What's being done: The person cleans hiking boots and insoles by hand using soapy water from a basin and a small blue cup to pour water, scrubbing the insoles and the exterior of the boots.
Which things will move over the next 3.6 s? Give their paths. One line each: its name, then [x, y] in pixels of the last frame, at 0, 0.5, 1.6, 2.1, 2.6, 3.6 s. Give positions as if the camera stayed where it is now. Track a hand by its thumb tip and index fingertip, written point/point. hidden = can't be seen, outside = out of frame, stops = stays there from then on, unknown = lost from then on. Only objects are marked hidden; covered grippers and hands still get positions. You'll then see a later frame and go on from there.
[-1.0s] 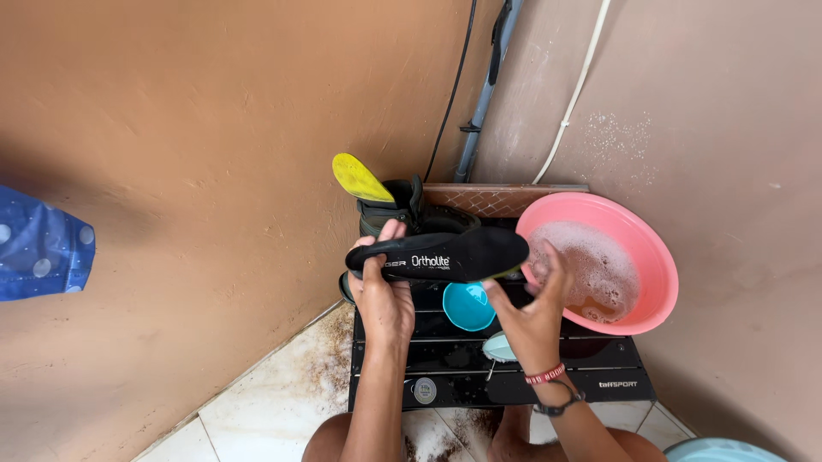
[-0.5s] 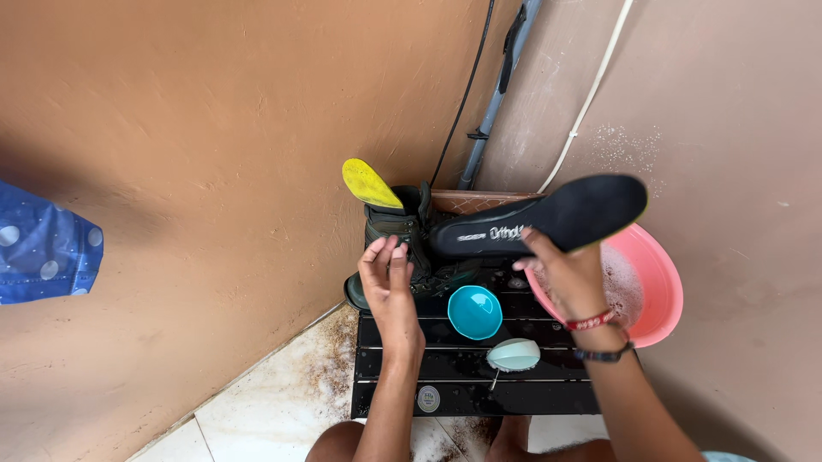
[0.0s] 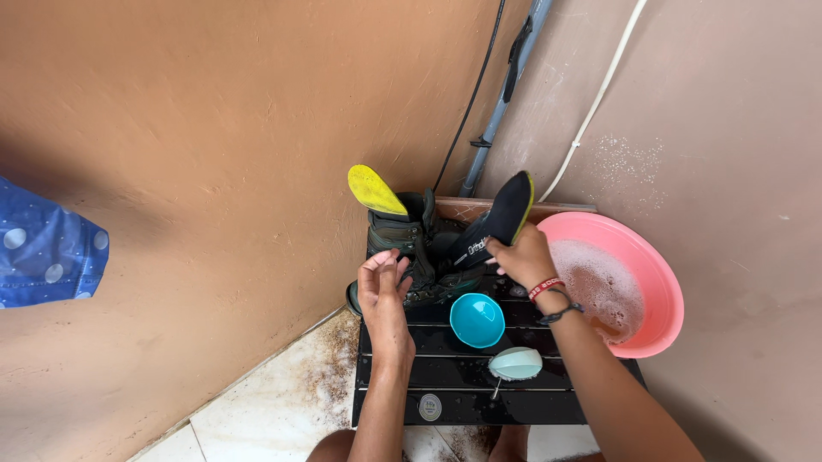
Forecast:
small blue cup: [477, 320] [477, 320] [475, 318] [496, 302] [502, 309] [491, 318]
left hand: [391, 263]/[392, 255] [407, 259]/[409, 258] [439, 273]/[441, 271] [436, 313]/[433, 311] [468, 312]/[488, 317] [456, 335]/[454, 322]
right hand: [493, 242]/[495, 237] [471, 250]/[480, 240] [496, 319]/[497, 296] [518, 323]/[515, 286] [494, 317]/[495, 302] [513, 326]/[510, 316]

